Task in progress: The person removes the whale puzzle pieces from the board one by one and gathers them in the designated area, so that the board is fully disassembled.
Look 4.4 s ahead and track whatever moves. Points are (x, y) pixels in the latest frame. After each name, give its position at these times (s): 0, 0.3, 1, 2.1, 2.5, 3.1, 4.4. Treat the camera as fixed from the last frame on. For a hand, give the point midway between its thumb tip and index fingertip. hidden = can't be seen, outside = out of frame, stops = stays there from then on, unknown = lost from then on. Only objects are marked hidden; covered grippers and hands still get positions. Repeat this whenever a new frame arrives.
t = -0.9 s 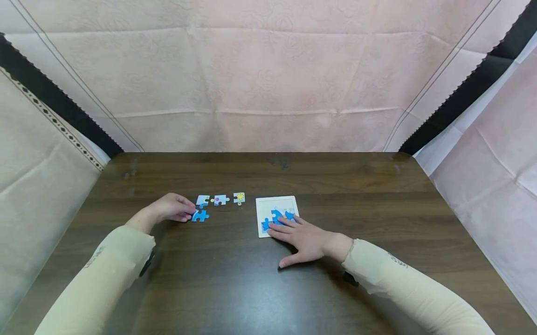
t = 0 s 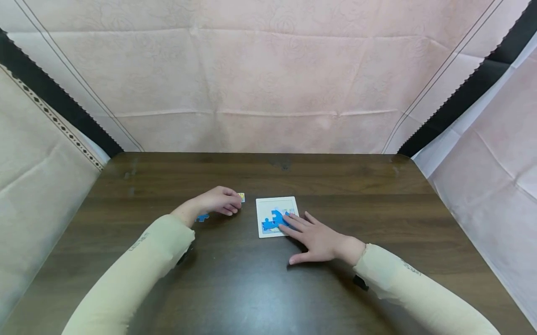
blue cross-shaped puzzle piece: (277, 215) (277, 215) (277, 215) (278, 215) (279, 215) (277, 214) (244, 202)
left hand: (240, 203) (256, 204) (271, 205) (275, 209) (276, 208) (274, 208) (240, 195)

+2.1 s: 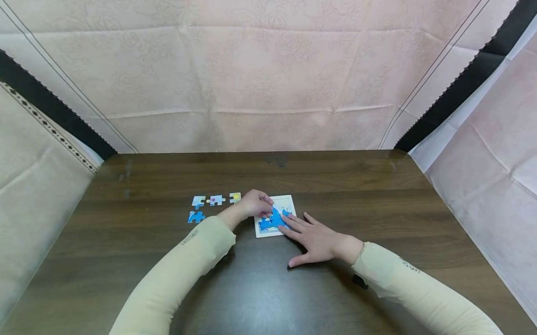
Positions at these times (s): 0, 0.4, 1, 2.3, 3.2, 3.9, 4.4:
blue cross-shaped puzzle piece: (275, 214) (276, 214) (274, 213) (241, 201) (218, 214) stops
left hand: (272, 208) (273, 207) (271, 207) (237, 195) (214, 207) (213, 203) (220, 197)

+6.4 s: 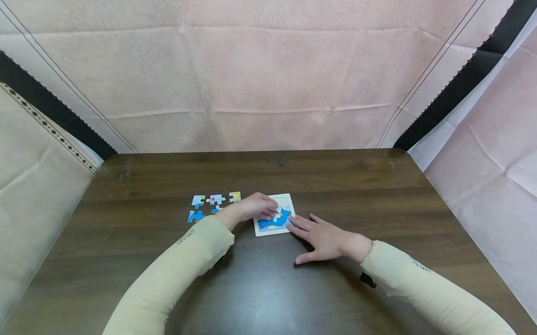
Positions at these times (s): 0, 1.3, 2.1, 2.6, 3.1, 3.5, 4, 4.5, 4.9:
whale-tail puzzle piece: (284, 212) (283, 209) (257, 195) (243, 202) (236, 209) (237, 214) stops
left hand: (276, 206) (278, 203) (251, 192) (237, 198) (229, 205) stops

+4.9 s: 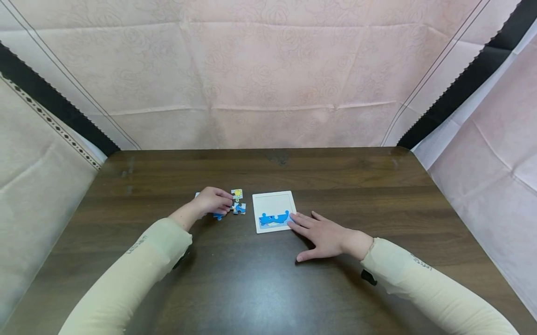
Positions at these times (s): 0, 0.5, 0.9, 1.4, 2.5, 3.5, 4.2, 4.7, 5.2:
blue corner puzzle piece: (264, 221) (264, 221) (264, 221) (264, 221) (267, 220) (267, 222) (254, 213) (232, 211) (216, 213)
left hand: (230, 201) (244, 202) (260, 208) (263, 210) (267, 210) (263, 216) (250, 208) (229, 205) (213, 207)

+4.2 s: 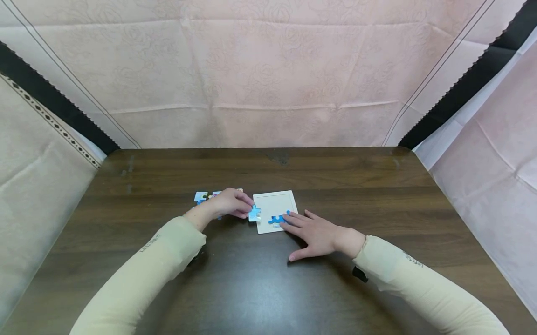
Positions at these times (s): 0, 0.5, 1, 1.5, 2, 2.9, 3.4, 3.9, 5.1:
blue corner puzzle piece: (254, 213) (232, 211) (217, 213) (202, 221) (195, 227) stops
left hand: (251, 208) (230, 205) (213, 207) (200, 216) (192, 221) (212, 212) (246, 210) (260, 211) (272, 215)

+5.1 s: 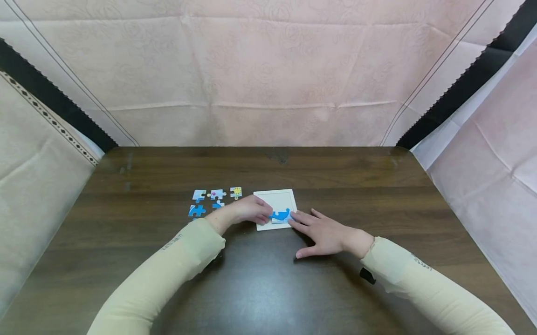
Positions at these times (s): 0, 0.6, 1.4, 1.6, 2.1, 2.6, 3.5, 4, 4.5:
whale-belly edge puzzle piece: (278, 217) (279, 216) (268, 207) (262, 205) (245, 208) (234, 212) (222, 222) stops
left hand: (270, 213) (272, 212) (260, 204) (254, 203) (238, 205) (228, 209) (216, 218) (213, 218) (220, 208)

